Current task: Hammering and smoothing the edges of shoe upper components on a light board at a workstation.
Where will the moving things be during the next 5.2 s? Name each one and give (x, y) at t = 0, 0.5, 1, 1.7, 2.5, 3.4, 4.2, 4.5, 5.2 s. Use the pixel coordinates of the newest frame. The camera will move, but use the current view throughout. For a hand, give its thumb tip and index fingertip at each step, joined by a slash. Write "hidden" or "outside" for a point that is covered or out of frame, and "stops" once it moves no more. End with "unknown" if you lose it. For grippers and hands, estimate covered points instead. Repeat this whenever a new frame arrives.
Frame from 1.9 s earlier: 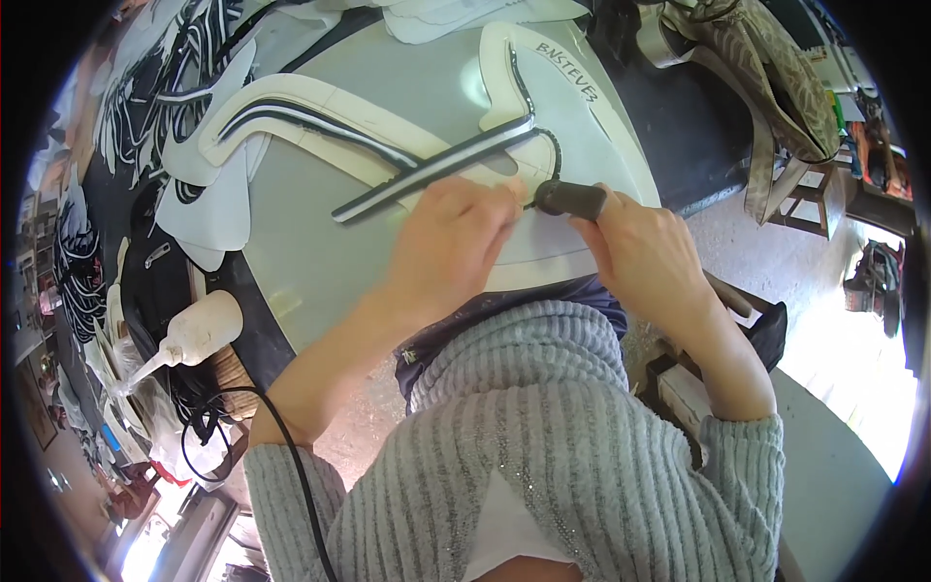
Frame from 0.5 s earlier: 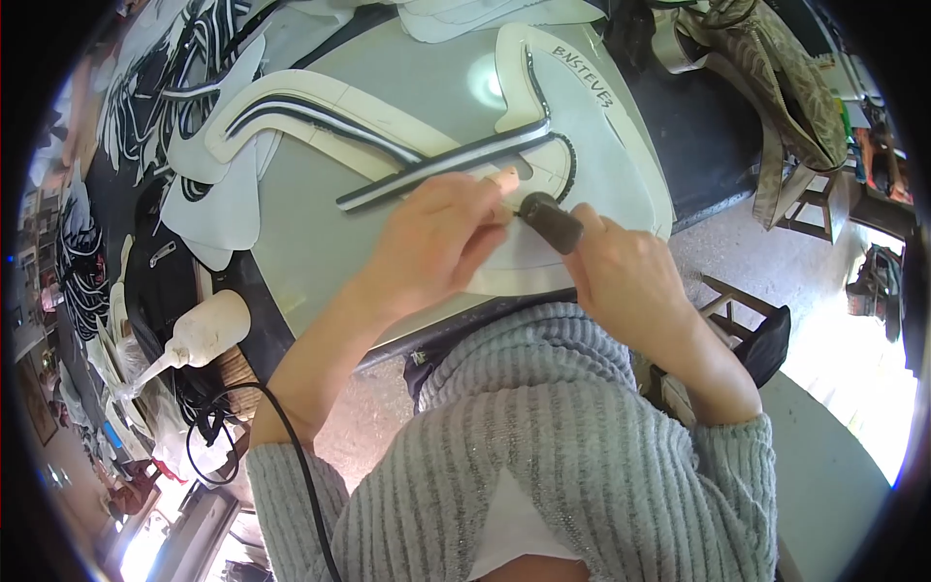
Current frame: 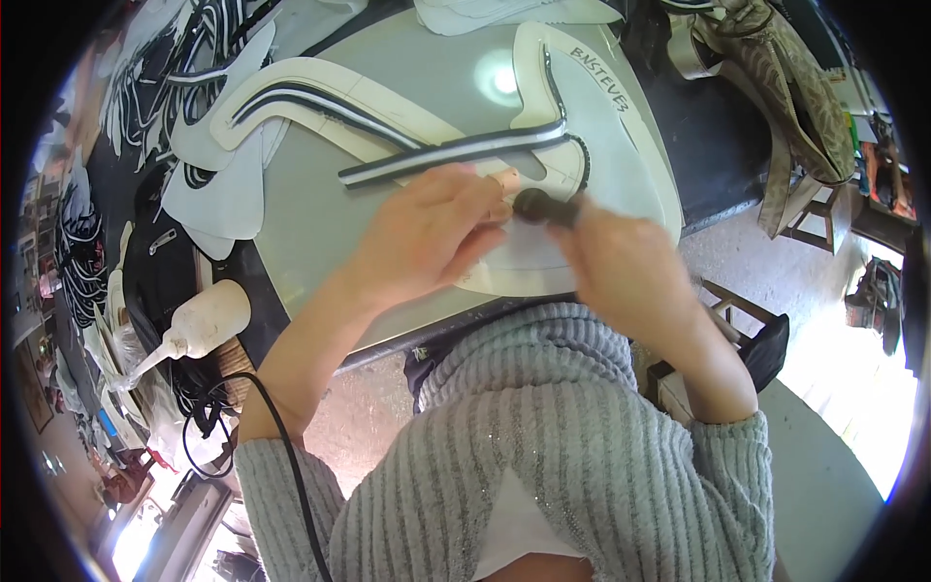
hammer with wooden handle: (550, 210) (552, 210) (534, 209) (526, 187) (505, 176) (547, 211) (651, 136) (656, 177) (526, 406)
cream curved template board: (465, 154) (465, 159) (452, 166) (448, 166) (439, 156) (445, 165) (435, 172) (404, 215) (377, 200)
white shoe upper with striped trim: (604, 186) (602, 186) (600, 185) (601, 168) (605, 150) (603, 186) (560, 215) (505, 274) (369, 319)
left hand: (494, 238)/(509, 179) (475, 225)/(505, 176) (480, 221)/(499, 159) (477, 224)/(477, 154) (463, 218)/(455, 145) (461, 210)/(465, 163) (444, 226)/(359, 183) (341, 206)/(280, 188) (376, 114)/(388, 40)
right hand: (562, 230)/(591, 225) (559, 231)/(590, 227) (539, 231)/(570, 224) (534, 212)/(566, 206) (510, 193)/(551, 186) (558, 230)/(581, 221) (634, 130)/(618, 121) (631, 170)/(611, 166) (561, 402)/(594, 397)

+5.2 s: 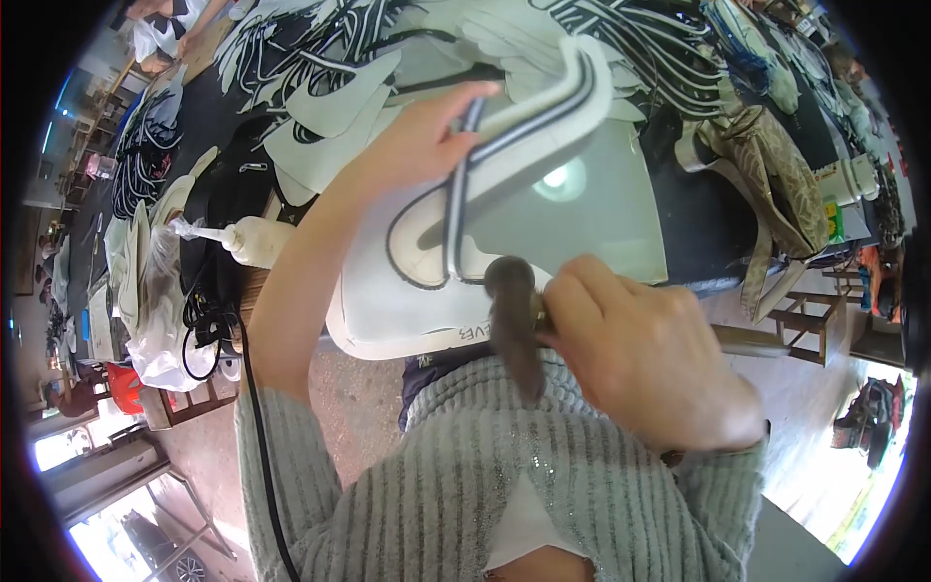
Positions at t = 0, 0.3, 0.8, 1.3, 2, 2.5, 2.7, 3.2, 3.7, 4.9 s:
hammer with wooden handle: (527, 323) (470, 489) (499, 125) (548, 140) (523, 165) (528, 167) (524, 171) (522, 173) (539, 170) (537, 203)
cream curved template board: (444, 196) (466, 207) (489, 198) stops
white shoe upper with striped trim: (396, 298) (427, 293) (435, 298) (451, 321) (443, 314) (450, 335) (446, 332) (451, 333) stops
left hand: (463, 137)/(487, 89) (514, 149)/(534, 106) (456, 190)/(451, 148) (487, 220)/(502, 181) (523, 294)/(559, 268) (502, 216)/(502, 170) (482, 208)/(477, 168) (499, 221)/(515, 201) (502, 245)/(522, 220) (498, 238)/(512, 213)
right hand: (553, 328)/(579, 322) (477, 327)/(506, 320) (486, 168)/(495, 156) (533, 168)/(531, 156) (549, 199)/(546, 181) (546, 206)/(546, 182) (544, 212)/(545, 178) (550, 202)/(541, 179) (539, 185)/(560, 183) (543, 215)/(571, 214)

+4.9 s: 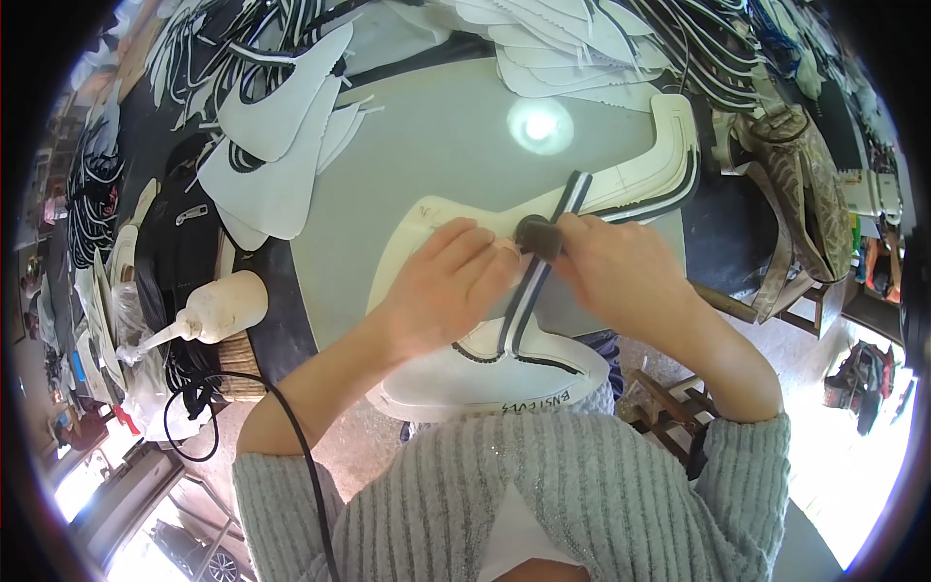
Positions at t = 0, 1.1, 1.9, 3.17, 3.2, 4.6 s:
hammer with wooden handle: (540, 237) (545, 184) (544, 207) (509, 183) (507, 186) (559, 285)
left hand: (493, 280)/(510, 253) (500, 218)/(502, 179) (503, 244)/(503, 200) (488, 249)/(503, 223) (488, 252)/(505, 228) (483, 265)/(504, 238)
right hand: (548, 255)/(580, 249) (537, 235)/(565, 212) (559, 233)/(574, 212) (543, 216)/(534, 187) (543, 217)/(533, 188) (571, 288)/(562, 276)

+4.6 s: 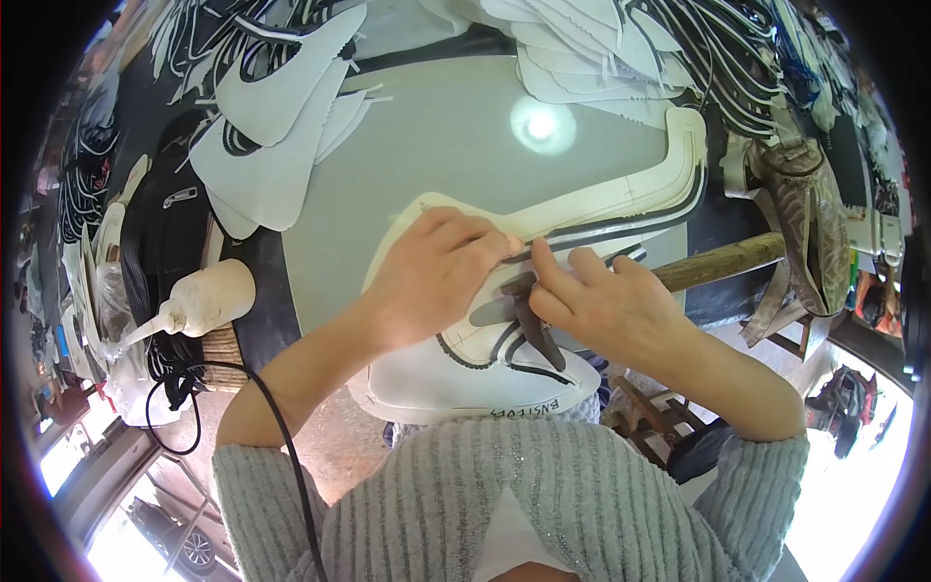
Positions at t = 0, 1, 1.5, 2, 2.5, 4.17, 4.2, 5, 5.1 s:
hammer with wooden handle: (560, 298) (544, 253) (566, 228) (542, 250) (533, 250) (522, 244) (529, 239) (500, 223) (491, 237)
left hand: (484, 271)/(509, 245) (481, 267)/(502, 239) (485, 284)/(506, 255) (480, 260)/(487, 225) (483, 264)/(492, 245) (461, 255)/(469, 235) (461, 254)/(468, 234) (444, 248)/(442, 234) (441, 248)/(439, 233)
right hand: (572, 302)/(565, 290) (552, 271)/(585, 263) (554, 255)/(585, 251) (549, 271)/(577, 265) (547, 262)/(573, 256) (522, 273)/(549, 263) (520, 271)/(548, 261) (498, 252)/(527, 248) (497, 257)/(526, 251)

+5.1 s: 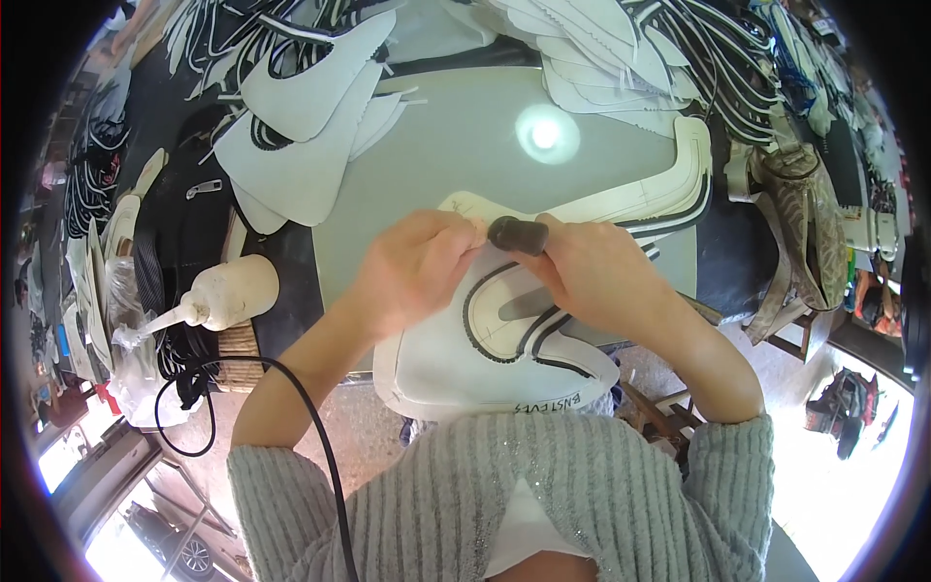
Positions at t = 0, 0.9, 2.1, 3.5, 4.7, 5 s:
hammer with wooden handle: (519, 236) (483, 220) (595, 219) (592, 208) (545, 244) (547, 237)
white shoe upper with striped trim: (454, 362) (456, 364) (471, 370) (464, 365) (449, 362) (446, 356)
left hand: (472, 245)/(475, 230) (441, 252)/(444, 237) (538, 240)/(536, 199) (513, 239)/(499, 193) (500, 246)/(481, 199) (499, 243)/(482, 194)
right hand: (526, 254)/(552, 249) (491, 224)/(521, 213) (592, 238)/(611, 243) (584, 232)/(597, 241) (552, 267)/(574, 256) (562, 259)/(585, 251)

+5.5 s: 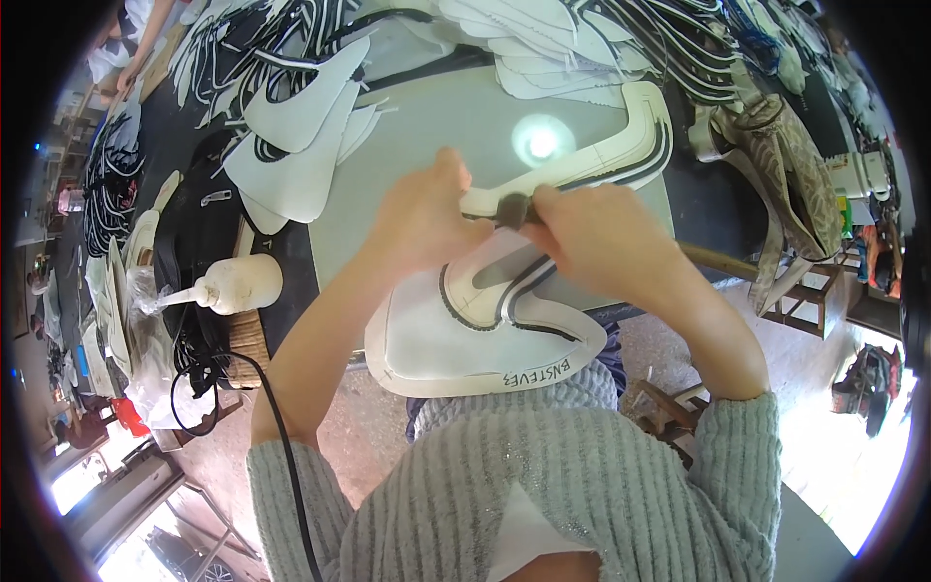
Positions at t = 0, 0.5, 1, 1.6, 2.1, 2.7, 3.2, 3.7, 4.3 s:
hammer with wooden handle: (518, 211) (665, 192) (586, 269) (577, 252) (573, 252) (580, 252) (567, 252) (560, 254) (681, 195)
white shoe upper with striped trim: (436, 336) (447, 344) (421, 286) (286, 116) (313, 126) (318, 122) (281, 154) stops
white shoe upper with striped trim: hidden hidden hidden hidden hidden hidden (522, 9) (531, 19) (700, 164)
left hand: (477, 225)/(454, 188) (498, 261)/(472, 221) (477, 275)/(467, 249) (225, 65)/(177, 70) (336, 115)/(283, 71) (314, 81)/(282, 66) (504, 15)/outside outside (712, 111)/(693, 45)
right hand: (530, 230)/(562, 227) (626, 198)/(625, 200) (559, 293)/(568, 279) (559, 271)/(566, 273) (557, 273)/(565, 270) (555, 274)/(562, 263) (546, 276)/(560, 273) (546, 277)/(549, 267) (653, 200)/(648, 165)

